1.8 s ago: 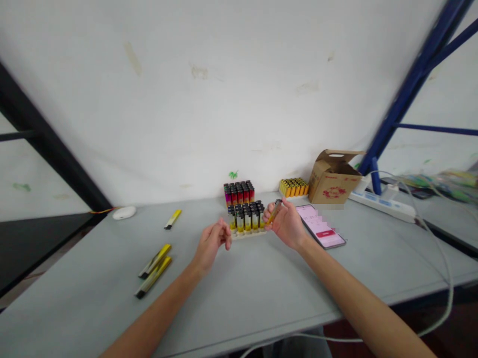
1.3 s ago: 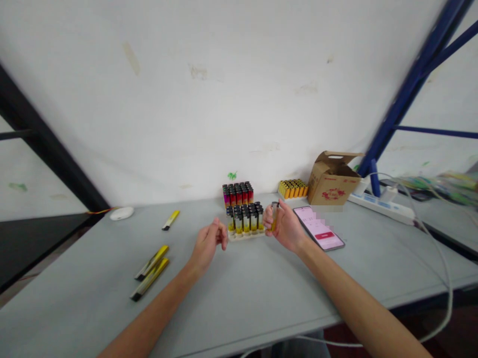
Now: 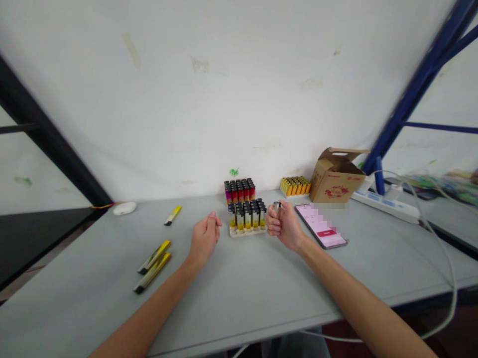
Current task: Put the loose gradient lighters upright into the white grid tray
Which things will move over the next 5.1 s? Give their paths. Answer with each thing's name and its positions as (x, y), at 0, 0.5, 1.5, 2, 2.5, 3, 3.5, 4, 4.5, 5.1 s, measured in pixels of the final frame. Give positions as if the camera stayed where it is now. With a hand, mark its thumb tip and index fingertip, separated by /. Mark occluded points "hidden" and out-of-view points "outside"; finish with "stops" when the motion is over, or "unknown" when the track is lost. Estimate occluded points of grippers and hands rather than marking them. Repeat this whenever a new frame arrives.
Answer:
yellow gradient lighter: (276, 210) (275, 210) (241, 215) hidden hidden hidden hidden hidden hidden hidden
yellow gradient lighter: (173, 216) (173, 216) (173, 216) (173, 216) (181, 213) (201, 207) (240, 239) (276, 204) (277, 206) (282, 205)
left hand: (216, 211)/(219, 226) (220, 211)/(218, 213) (214, 213)/(217, 212) (200, 210)/(203, 212) (184, 221)/(184, 217) (198, 208)/(189, 194) (242, 242)/(240, 233) (222, 223)/(213, 204) (235, 235)/(226, 211) (230, 229)/(224, 217)
right hand: (276, 201)/(276, 216) (279, 198)/(270, 205) (231, 222)/(230, 217) (244, 215)/(241, 208) (274, 205)/(270, 203) (273, 206)/(268, 203) (237, 256)/(227, 241) (270, 215)/(267, 209) (269, 209)/(271, 211) (276, 208)/(273, 206)

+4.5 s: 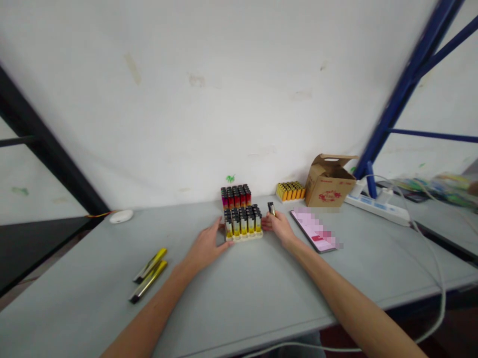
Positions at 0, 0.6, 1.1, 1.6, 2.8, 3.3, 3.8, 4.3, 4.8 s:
yellow gradient lighter: (272, 212) (276, 211) (275, 214) (270, 219) (270, 218) (262, 219) (255, 219) hidden hidden
left hand: (231, 241)/(223, 217) (227, 236)/(221, 224) (223, 233)/(215, 218) (223, 232)/(219, 220) (217, 227)/(214, 233) (215, 227)/(216, 231) (218, 229)/(219, 228) (214, 234)/(214, 227) (162, 289)/(169, 259)
right hand: (265, 215)/(267, 216) (271, 214)/(268, 212) (277, 203)/(275, 219) (271, 212)/(272, 223) (272, 207)/(266, 213) (263, 211)/(262, 209) (259, 218)/(259, 212) (260, 218)/(254, 211) (258, 219)/(254, 209)

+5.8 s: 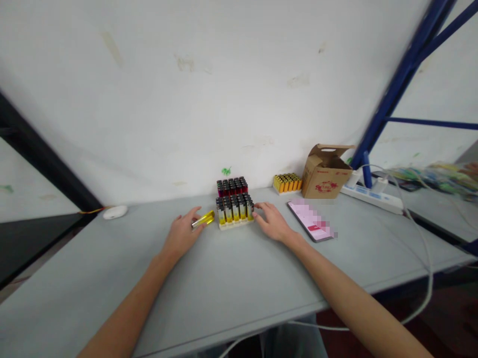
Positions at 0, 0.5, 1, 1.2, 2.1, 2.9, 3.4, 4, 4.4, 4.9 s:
yellow gradient lighter: (202, 221) (202, 223) (202, 224) (202, 225) (208, 223) (228, 228) (231, 221) (259, 211) (264, 214) (267, 212)
left hand: (204, 222)/(202, 209) (206, 226)/(205, 212) (206, 225)/(204, 210) (206, 227)/(207, 217) (218, 223)/(212, 205) (228, 228)/(224, 217) (228, 229)/(224, 214) (215, 222)/(217, 226) (220, 227)/(222, 230) (222, 229)/(223, 234)
right hand: (254, 213)/(253, 208) (254, 216)/(253, 211) (255, 216)/(253, 213) (255, 216)/(253, 213) (248, 223)/(241, 210) (234, 241)/(232, 241) (235, 234)/(233, 227) (266, 195)/(257, 213) (266, 195)/(263, 214) (264, 202)/(268, 218)

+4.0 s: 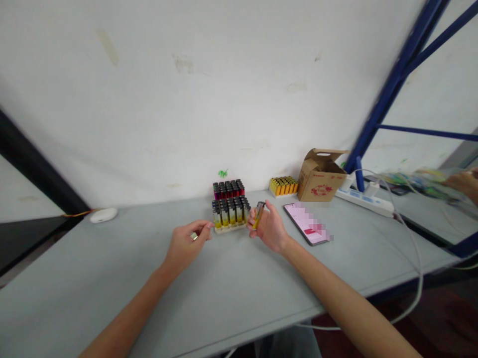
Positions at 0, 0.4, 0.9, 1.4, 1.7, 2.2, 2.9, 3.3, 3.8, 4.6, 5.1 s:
yellow gradient lighter: (258, 216) (262, 219) (265, 216) (260, 217) (258, 218) (256, 219) (257, 219) (253, 222) (255, 222) (244, 216) (243, 216)
left hand: (211, 226)/(213, 230) (216, 231)/(218, 234) (218, 233)/(219, 238) (219, 234)/(220, 238) (219, 234)/(220, 239) (218, 235)/(222, 234) (219, 236)/(222, 237) (219, 236)/(222, 237) (219, 236)/(222, 238) (204, 232)/(201, 232) (203, 226)/(203, 222)
right hand: (263, 199)/(255, 217) (264, 199)/(261, 218) (261, 205)/(265, 222) (257, 208)/(260, 223) (255, 210)/(257, 224) (254, 212)/(255, 223) (254, 212)/(255, 226) (251, 214)/(252, 227) (257, 204)/(251, 220) (246, 220)/(242, 213) (246, 220)/(240, 213)

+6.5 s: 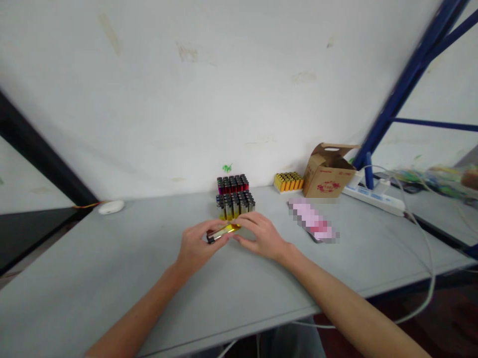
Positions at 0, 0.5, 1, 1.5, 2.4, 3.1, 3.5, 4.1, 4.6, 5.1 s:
yellow gradient lighter: (223, 233) (230, 227) (244, 226) (259, 214) (256, 224) (258, 222) (257, 223) (254, 225) (255, 214) (240, 213)
left hand: (228, 232)/(224, 225) (230, 231)/(227, 223) (232, 234)/(231, 224) (220, 227)/(227, 226) (226, 230)/(231, 234) (218, 226)/(221, 232) (221, 228)/(223, 236) (222, 228)/(223, 237) (218, 225)/(217, 234) (219, 226)/(212, 212)
right hand: (238, 237)/(231, 224) (240, 236)/(238, 228) (239, 234)/(236, 234) (258, 208)/(252, 211) (256, 208)/(256, 221) (257, 209)/(257, 221) (255, 212)/(254, 221) (251, 213)/(251, 223) (255, 207)/(248, 212) (239, 218)/(235, 212)

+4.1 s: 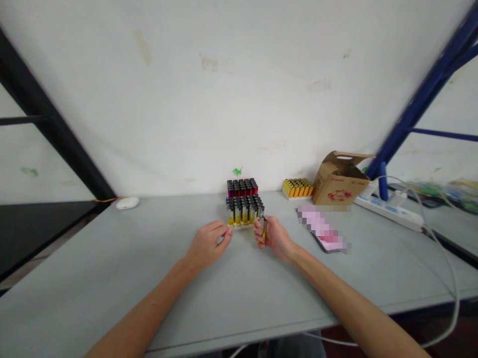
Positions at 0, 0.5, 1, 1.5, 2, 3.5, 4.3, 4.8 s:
yellow gradient lighter: (264, 229) (266, 218) (250, 216) hidden hidden hidden hidden hidden
left hand: (231, 230)/(231, 239) (227, 226)/(226, 236) (227, 228)/(221, 214) (225, 228)/(221, 214) (227, 226)/(218, 208) (227, 232)/(229, 227) (226, 231)/(227, 224) (226, 229)/(223, 218)
right hand: (261, 217)/(260, 227) (265, 211)/(258, 215) (248, 221)/(244, 215) (253, 215)/(245, 204) (253, 222)/(259, 195) (252, 231)/(254, 204) (252, 231)/(252, 208) (250, 230)/(251, 214)

